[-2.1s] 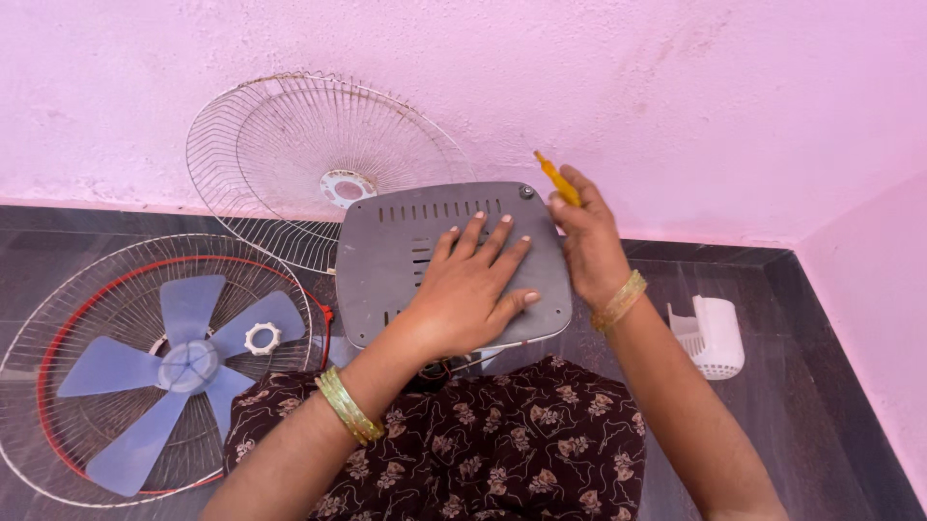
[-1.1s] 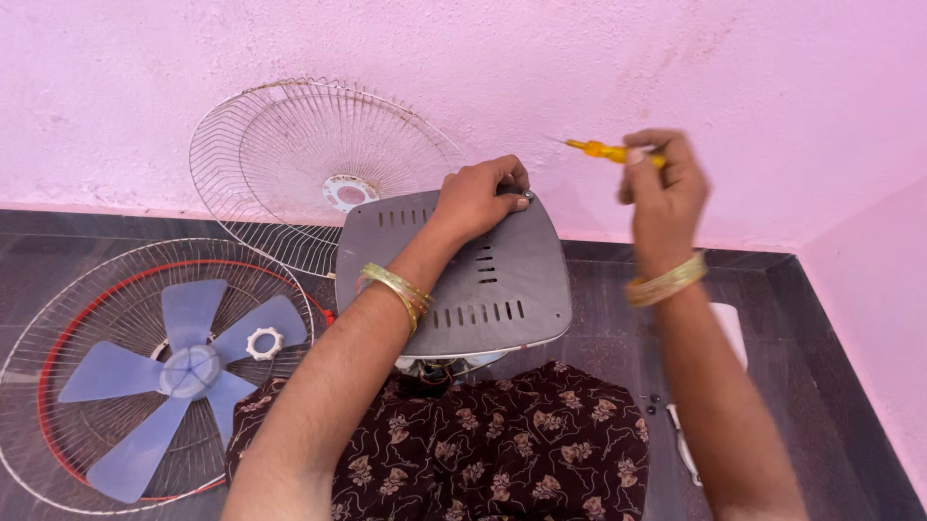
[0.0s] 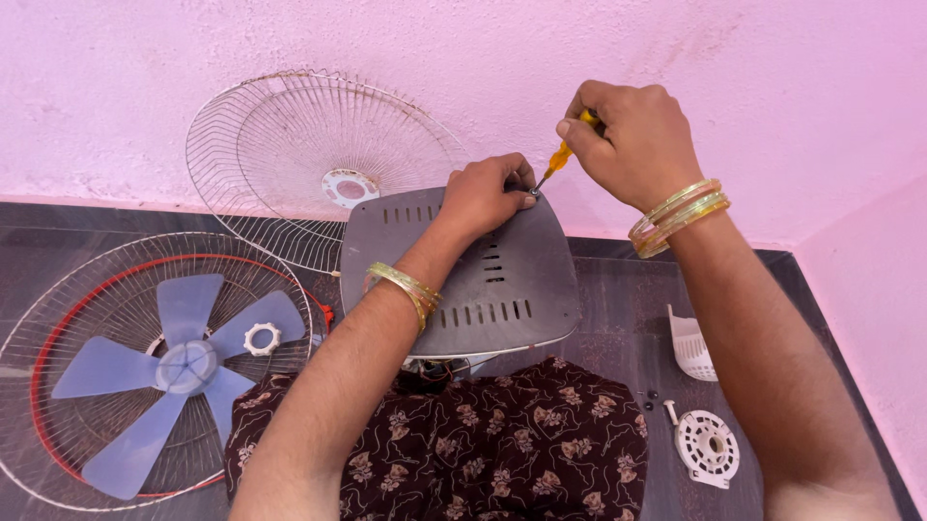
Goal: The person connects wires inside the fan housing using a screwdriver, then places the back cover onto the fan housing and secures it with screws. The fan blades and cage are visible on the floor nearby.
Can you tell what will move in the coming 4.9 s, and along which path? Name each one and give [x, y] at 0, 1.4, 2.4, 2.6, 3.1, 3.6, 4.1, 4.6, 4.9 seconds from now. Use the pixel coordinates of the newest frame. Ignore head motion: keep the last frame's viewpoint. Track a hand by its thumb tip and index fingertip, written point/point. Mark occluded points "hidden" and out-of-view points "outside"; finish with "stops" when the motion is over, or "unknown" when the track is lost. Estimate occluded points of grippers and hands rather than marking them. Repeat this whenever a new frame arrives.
yellow screwdriver: [563, 151] [564, 166] [555, 182] [560, 178] [555, 189] [562, 183] [563, 175] [565, 165] [565, 167]
left hand: [532, 203]/[527, 186] [541, 208]/[536, 194] stops
right hand: [564, 125]/[574, 124] [570, 147]/[560, 148] [571, 178]/[570, 166] [575, 176]/[575, 170] [577, 182]/[552, 185] [576, 174]/[579, 166] [586, 180]/[557, 186] [592, 169]/[558, 148] [575, 151]/[570, 142]

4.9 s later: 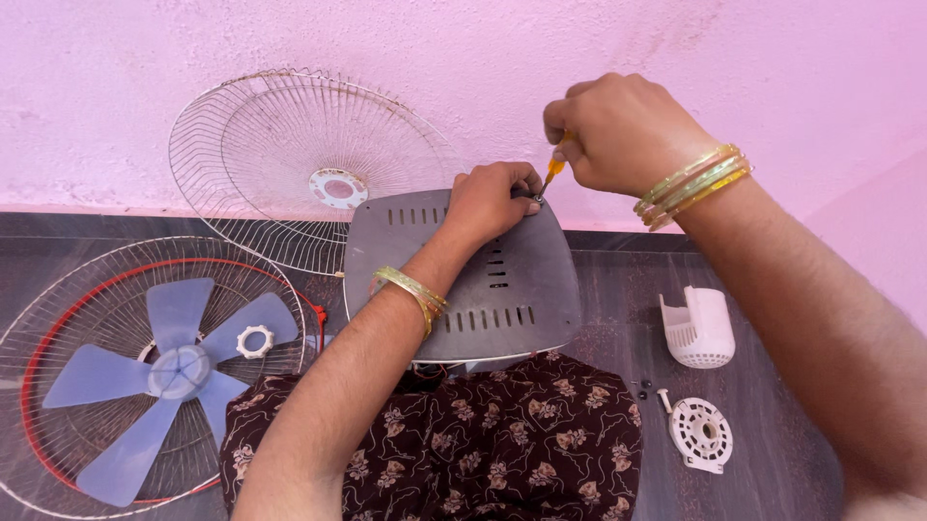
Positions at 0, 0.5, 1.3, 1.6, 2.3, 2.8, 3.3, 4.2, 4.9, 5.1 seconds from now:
yellow screwdriver: [558, 162] [564, 161] [563, 179] [566, 175] [571, 179] [574, 182] hidden hidden [565, 182] [560, 183]
right hand: [567, 146]/[562, 138] [584, 148]/[586, 131] [588, 175]/[567, 168] [577, 175]/[581, 166] [574, 192]/[584, 177] [590, 176]/[579, 177] [577, 190]/[576, 184] [572, 185]/[571, 182] [582, 172]/[587, 171] [585, 176]/[571, 167]

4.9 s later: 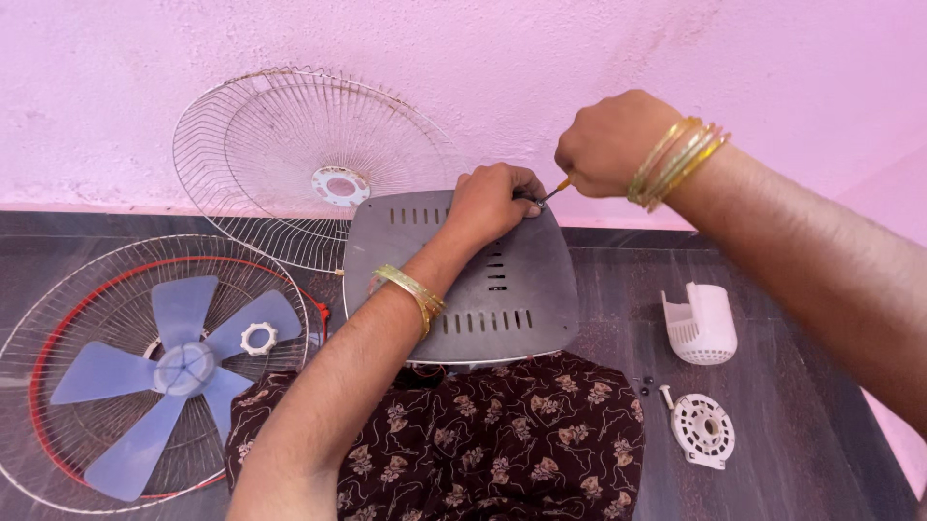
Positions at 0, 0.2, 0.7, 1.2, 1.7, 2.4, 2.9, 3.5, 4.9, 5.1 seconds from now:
yellow screwdriver: [565, 182] [560, 183] [565, 184] [570, 185] [568, 187] [567, 190] [559, 193] [549, 198] [561, 198] [561, 197]
right hand: [582, 172]/[587, 171] [585, 175]/[572, 167] [573, 190]/[574, 190] [581, 178]/[581, 179] [581, 199]/[585, 195] [581, 180]/[573, 182] [575, 196]/[594, 198] [581, 190]/[590, 190] [583, 191]/[572, 194] [583, 194]/[571, 198]

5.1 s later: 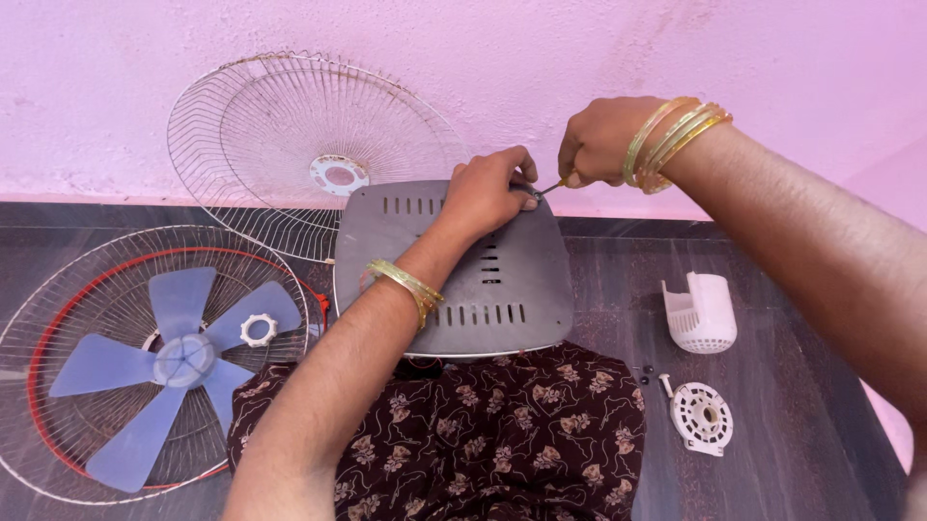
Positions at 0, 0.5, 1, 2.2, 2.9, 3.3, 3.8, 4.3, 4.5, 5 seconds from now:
yellow screwdriver: [562, 182] [554, 176] [570, 225] [565, 258] [691, 338] [676, 359] [657, 355] [681, 322] [645, 295] [615, 257]
fan housing with gray slotted cover: [453, 269] [441, 263] [439, 263] [445, 254] [429, 258] [422, 255] [434, 257] [441, 259] [443, 258] [430, 264]
black rubber foot with screw: [537, 197] [519, 184] [514, 180] [496, 165] stops
black rubber foot with screw: [645, 379] [645, 379] [645, 379] [645, 379] [645, 379] [645, 379] [640, 351] [633, 315] [630, 297] [590, 277]
left hand: [533, 204]/[529, 179] [516, 192]/[507, 166] [509, 188]/[500, 156] [505, 322]/[528, 247] [508, 318]/[513, 242] [502, 317]/[498, 238] [515, 320]/[513, 240] [530, 334]/[522, 248] [535, 335]/[527, 254] [516, 338]/[525, 264]
right hand: [585, 179]/[572, 183] [556, 178]/[557, 175] [554, 222]/[553, 234] [556, 264]/[546, 249] [674, 345]/[672, 338] [666, 357]/[672, 350] [649, 360]/[657, 352] [667, 326]/[661, 326] [637, 295]/[629, 295] [607, 281]/[598, 275]

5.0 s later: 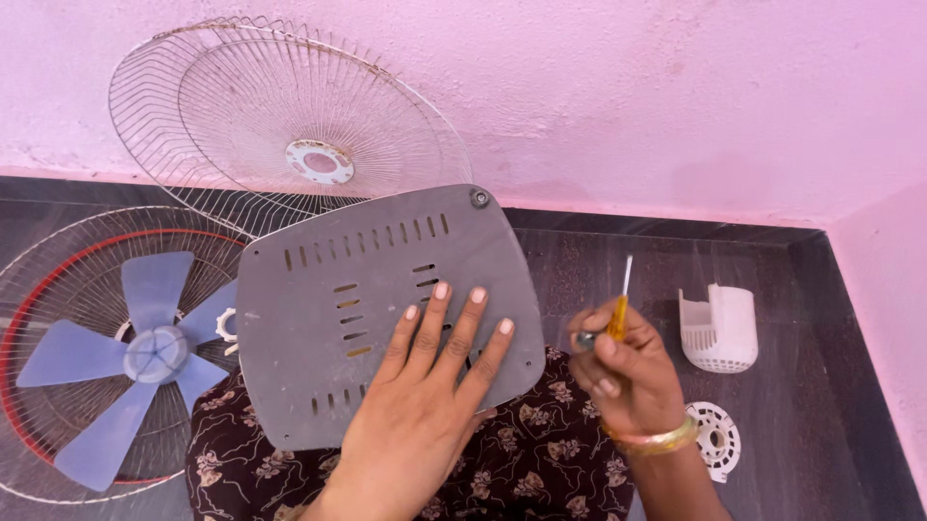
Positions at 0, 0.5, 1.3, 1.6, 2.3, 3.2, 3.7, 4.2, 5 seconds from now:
yellow screwdriver: [620, 311] [583, 349] [571, 364] [557, 357] [566, 335] [575, 321] [619, 352] [580, 355] [572, 352]
black rubber foot with screw: [585, 340] [534, 346] [528, 352] [531, 355] [525, 346] [516, 351] stops
left hand: [490, 408]/[504, 324] [482, 398]/[504, 317] [483, 393]/[500, 314] [485, 398]/[499, 313] [488, 398]/[494, 310] [478, 402]/[509, 336] [460, 393]/[529, 355] [451, 395]/[529, 359] [447, 393]/[524, 359]
right hand: [607, 341]/[598, 331] [543, 355]/[549, 341] [527, 358]/[540, 343] [533, 366]/[536, 334] [532, 353]/[530, 330] [576, 343]/[554, 307] [628, 370]/[611, 334] [644, 379]/[599, 358] [592, 365]/[572, 335]

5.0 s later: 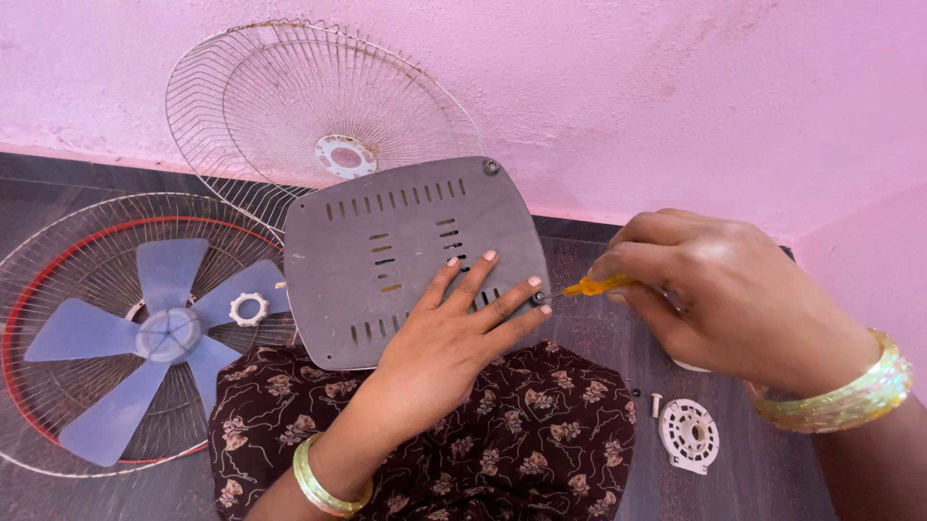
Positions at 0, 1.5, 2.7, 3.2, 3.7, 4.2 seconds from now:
yellow screwdriver: [595, 285] [591, 276] [580, 270] [583, 269] [593, 267] [568, 286]
right hand: [613, 294]/[596, 272] [608, 284]/[596, 261] [590, 270]/[608, 245] [586, 276]/[598, 259] [588, 260]/[615, 252] [617, 282]/[585, 264]

